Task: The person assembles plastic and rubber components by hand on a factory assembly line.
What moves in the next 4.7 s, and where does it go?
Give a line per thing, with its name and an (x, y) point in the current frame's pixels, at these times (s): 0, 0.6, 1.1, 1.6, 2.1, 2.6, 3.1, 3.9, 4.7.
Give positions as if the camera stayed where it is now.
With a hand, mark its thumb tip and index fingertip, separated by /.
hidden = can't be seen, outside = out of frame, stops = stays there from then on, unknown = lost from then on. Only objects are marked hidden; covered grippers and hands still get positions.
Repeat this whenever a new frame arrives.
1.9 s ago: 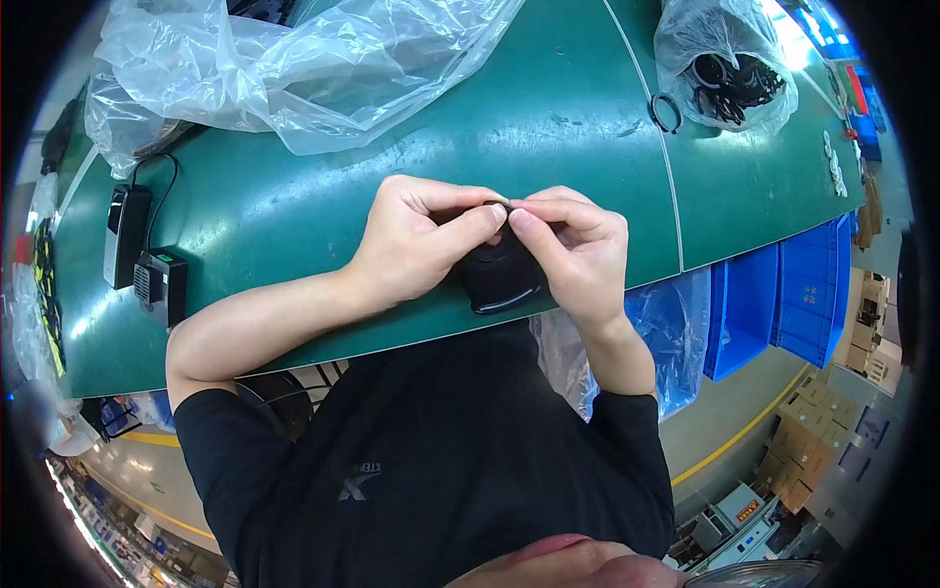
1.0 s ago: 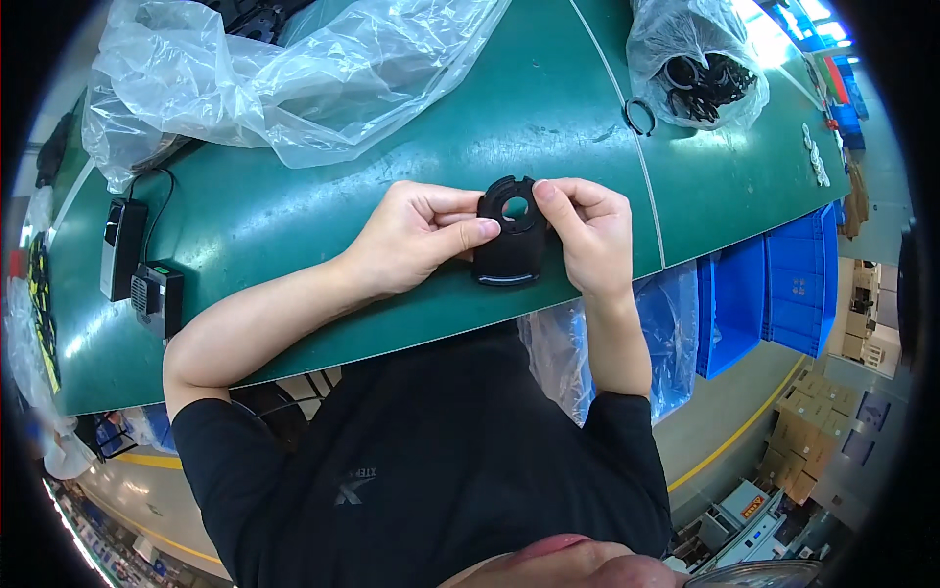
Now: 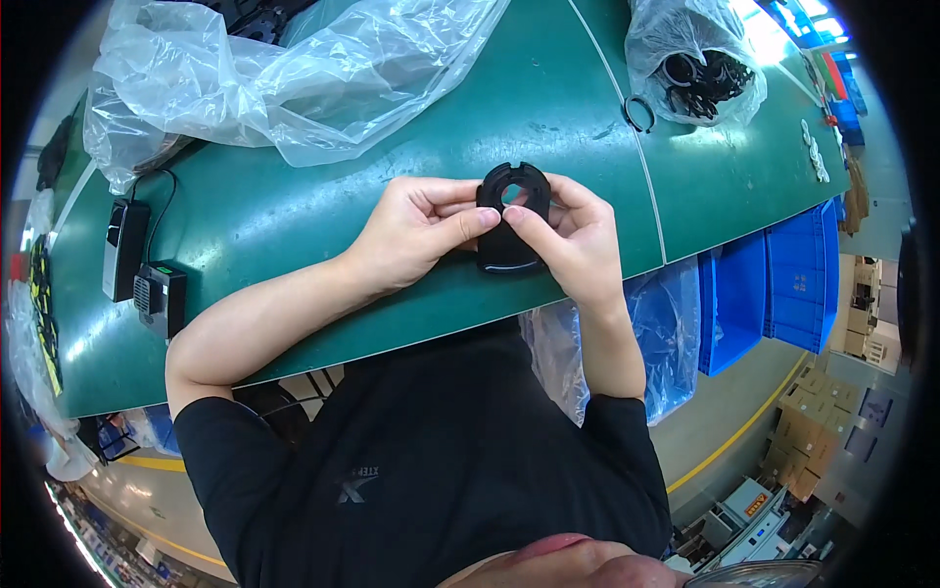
black plastic plate with round hole: (513, 223) (516, 236) (521, 274) (603, 337) (591, 331) hidden hidden hidden hidden
left hand: (492, 213)/(509, 196) (498, 212)/(514, 215) (501, 223)/(519, 230) (467, 202)/(490, 197) (460, 191)/(481, 186) (490, 228)/(510, 218) (513, 242)/(531, 233) (515, 251)/(531, 241) (511, 243)/(525, 241)
right hand: (516, 205)/(518, 169) (542, 189)/(530, 179) (551, 262)/(544, 229) (620, 333)/(618, 329) (606, 349)/(605, 350) (692, 312)/(688, 277) outside outside outside

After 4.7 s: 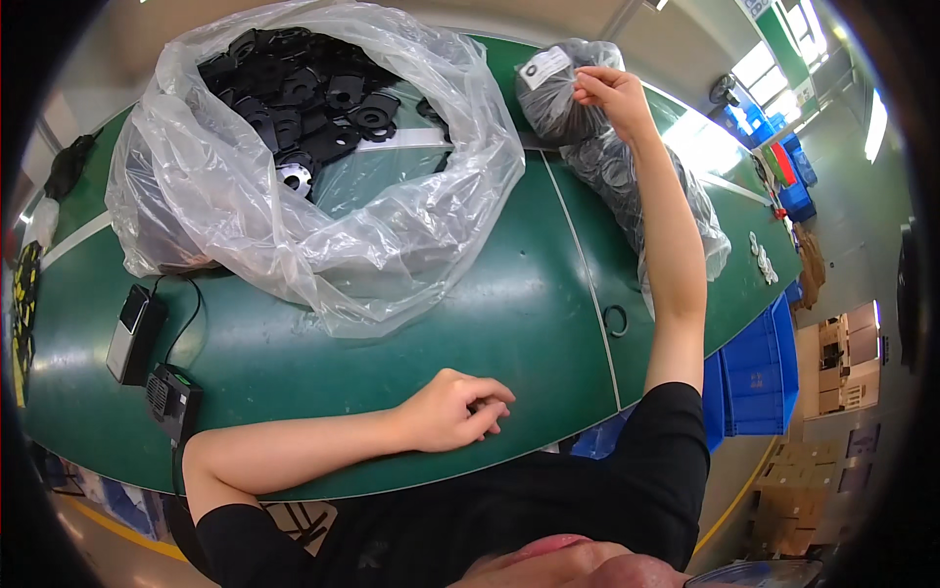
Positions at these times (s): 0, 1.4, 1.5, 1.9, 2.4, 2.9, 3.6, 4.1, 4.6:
knotted plastic bag of parts with white label: (567, 91) (576, 108) (575, 109) (578, 138) (581, 158) (588, 164) (604, 238) (605, 247) (591, 260)
open plastic bag of black rings: (634, 191) (634, 191) (634, 191) (634, 191) (634, 191) (634, 191) (675, 211) (657, 200) (674, 252)
left hand: (499, 406)/(509, 403) (564, 112)/(567, 108) (566, 119)/(569, 116) (552, 161)/(558, 158) (559, 179)/(556, 164) (571, 183)/(574, 178) (563, 270)/(567, 263) (565, 291)/(571, 284) (548, 306)/(548, 292)
right hand: (581, 76)/(574, 71) (611, 177)/(614, 146) (614, 168)/(615, 143) (611, 155)/(610, 145) (614, 217)/(621, 199) (616, 309)/(621, 295) (658, 237)/(686, 233) (608, 183)/(614, 182) (644, 282)/(652, 264)

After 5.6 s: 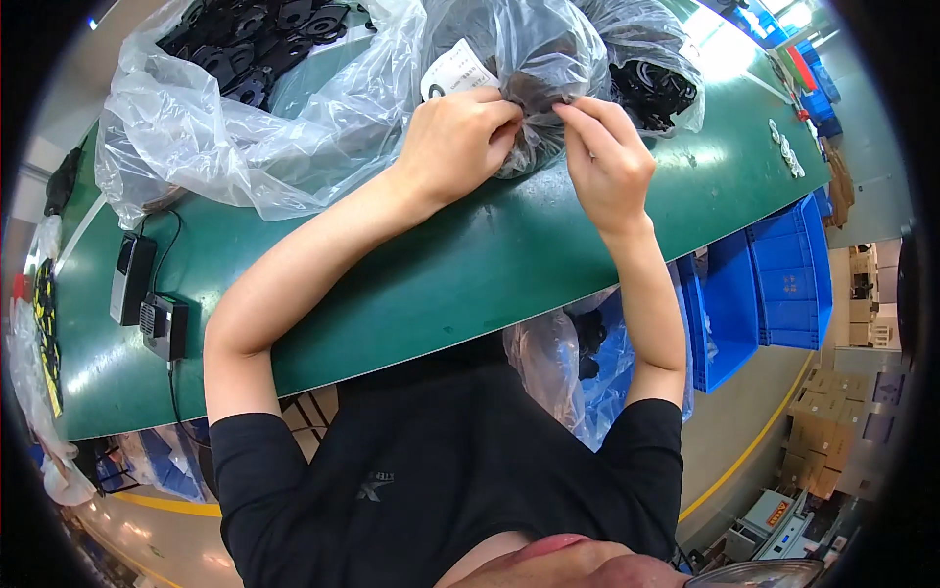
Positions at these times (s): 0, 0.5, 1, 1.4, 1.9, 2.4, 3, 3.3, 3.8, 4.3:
left hand: (511, 128)/(517, 111) (505, 133)/(504, 119) (502, 138)/(508, 125) (505, 137)/(514, 125) (505, 142)/(511, 128) (505, 144)/(505, 132) stops
right hand: (570, 121)/(564, 107) (536, 142)/(536, 128) (538, 137)/(542, 130) (537, 139)/(537, 131) (537, 140)/(537, 131) (536, 152)/(538, 140) (528, 153)/(533, 147) stops

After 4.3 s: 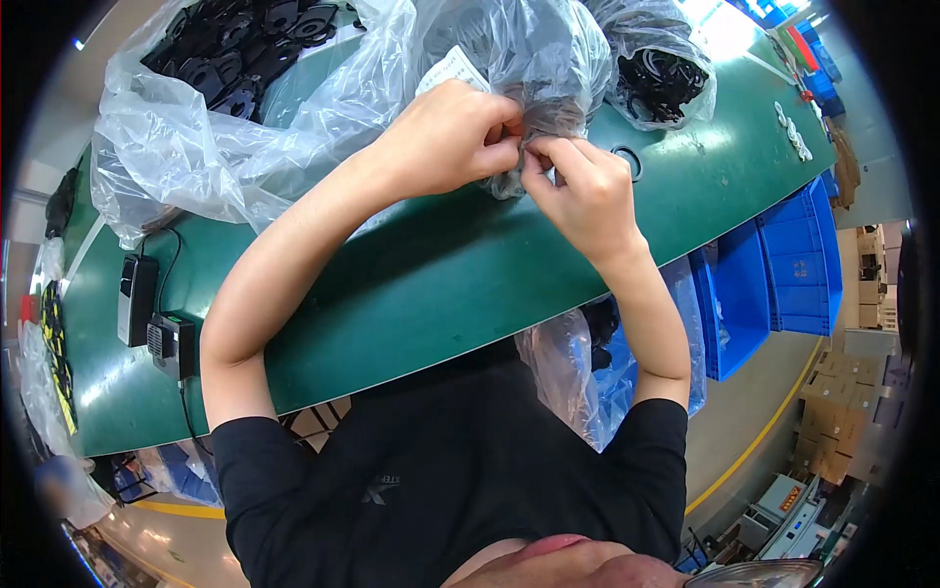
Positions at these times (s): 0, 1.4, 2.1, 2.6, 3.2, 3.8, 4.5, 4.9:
left hand: (507, 144)/(508, 133) (512, 144)/(508, 139) (515, 143)/(510, 142) (524, 146)/(521, 151) stops
right hand: (534, 156)/(541, 152) (538, 161)/(543, 154) (533, 158)/(546, 163) (544, 159)/(546, 149) (539, 163)/(549, 163) (544, 167)/(553, 159) stops

